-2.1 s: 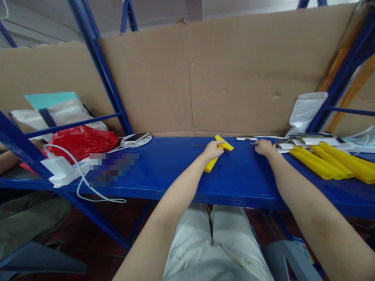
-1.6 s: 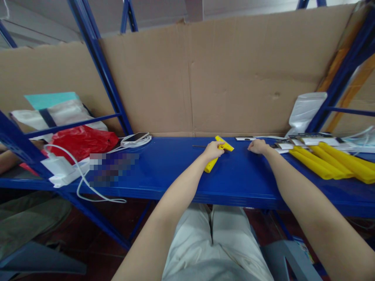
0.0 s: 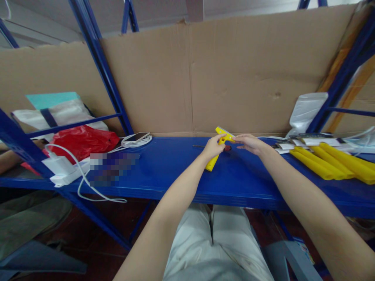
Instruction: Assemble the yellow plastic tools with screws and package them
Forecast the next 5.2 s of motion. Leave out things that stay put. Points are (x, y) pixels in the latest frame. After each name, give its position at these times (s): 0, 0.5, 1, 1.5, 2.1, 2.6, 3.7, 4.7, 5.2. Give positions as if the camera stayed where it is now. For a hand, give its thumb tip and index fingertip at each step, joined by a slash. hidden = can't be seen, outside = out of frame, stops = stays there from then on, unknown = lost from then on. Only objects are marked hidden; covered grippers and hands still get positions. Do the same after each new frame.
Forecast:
yellow plastic T-shaped scraper: (217, 151) (222, 140) (215, 145) (215, 145) (215, 146) (218, 153) (219, 154) (219, 151) (210, 148)
left hand: (223, 145)/(227, 134) (220, 151)/(231, 138) (216, 145)/(222, 129) (216, 145)/(222, 129) (218, 146)/(222, 130) (224, 151)/(225, 134) (227, 152)/(229, 136) (227, 147)/(228, 131) (213, 142)/(208, 132)
right hand: (231, 139)/(233, 140) (231, 138)/(233, 139) (251, 148)/(249, 142) (251, 148)/(249, 147) (253, 148)/(250, 147) (247, 144)/(244, 143) (230, 139)/(232, 136) (229, 133)/(227, 133) (226, 153)/(228, 151)

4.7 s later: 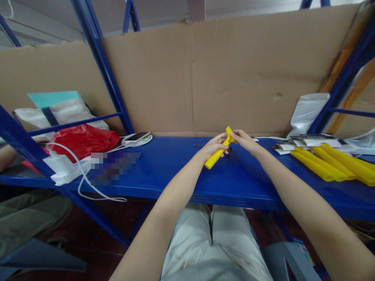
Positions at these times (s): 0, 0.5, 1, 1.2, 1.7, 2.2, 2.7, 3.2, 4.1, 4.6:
yellow plastic T-shaped scraper: (219, 151) (211, 148) (208, 150) (208, 151) stops
red and black screwdriver: (228, 149) (222, 148) (219, 145) (225, 139) (241, 131) (242, 128) (243, 128) (238, 128) stops
left hand: (228, 148)/(229, 131) (214, 142)/(208, 132) (210, 145)/(205, 136) (211, 147)/(206, 137) (217, 151)/(216, 140) (217, 151)/(216, 140) (218, 152)/(219, 141) (215, 150)/(214, 139) stops
right hand: (229, 133)/(228, 133) (226, 153)/(228, 151) (227, 146)/(228, 146) (234, 133)/(237, 136) (255, 117)/(259, 122) (257, 113)/(260, 121) (259, 113)/(261, 121) (252, 122)/(251, 120) (253, 114)/(257, 122) (255, 115)/(257, 121)

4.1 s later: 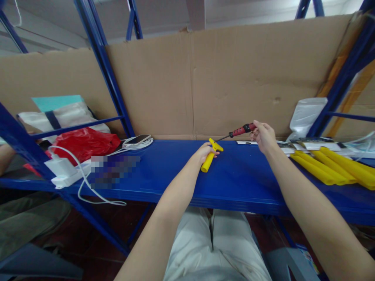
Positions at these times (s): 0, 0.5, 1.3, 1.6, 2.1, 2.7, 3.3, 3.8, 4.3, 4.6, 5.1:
right hand: (253, 118)/(257, 126) (254, 118)/(257, 125) (254, 118)/(259, 127) (255, 118)/(257, 126) (254, 118)/(259, 127) (255, 118)/(258, 127) (257, 117)/(257, 127) (255, 117)/(254, 125) (249, 122)/(256, 129) (248, 122)/(257, 130) (246, 124)/(250, 128)

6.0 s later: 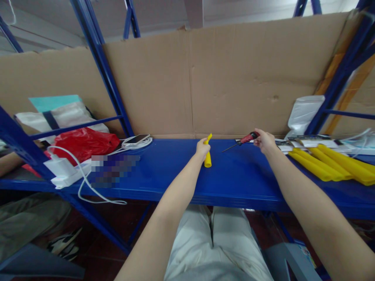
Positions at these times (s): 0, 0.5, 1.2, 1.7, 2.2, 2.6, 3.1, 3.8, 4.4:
yellow plastic T-shaped scraper: (207, 153) (209, 154) (209, 155) (209, 154) (209, 154) (206, 150) (208, 147) (209, 142) (230, 153)
red and black screwdriver: (244, 140) (249, 149) (245, 148) stops
black and white packaging card: (242, 140) (242, 140) (242, 140) (241, 137) (232, 123) (230, 132) (225, 136) (216, 139) (218, 135)
left hand: (209, 148)/(208, 137) (210, 150)/(209, 142) (211, 150)/(208, 142) (210, 148)/(208, 141) (212, 150)/(207, 149) (211, 148)/(209, 147) unknown
right hand: (254, 130)/(260, 132) (260, 144)/(261, 144) (246, 142)/(255, 139) (247, 138)/(255, 133) (242, 127)/(244, 126) (237, 134)/(239, 133) (232, 136)/(233, 135) (223, 137)/(226, 138) (227, 135)/(228, 136)

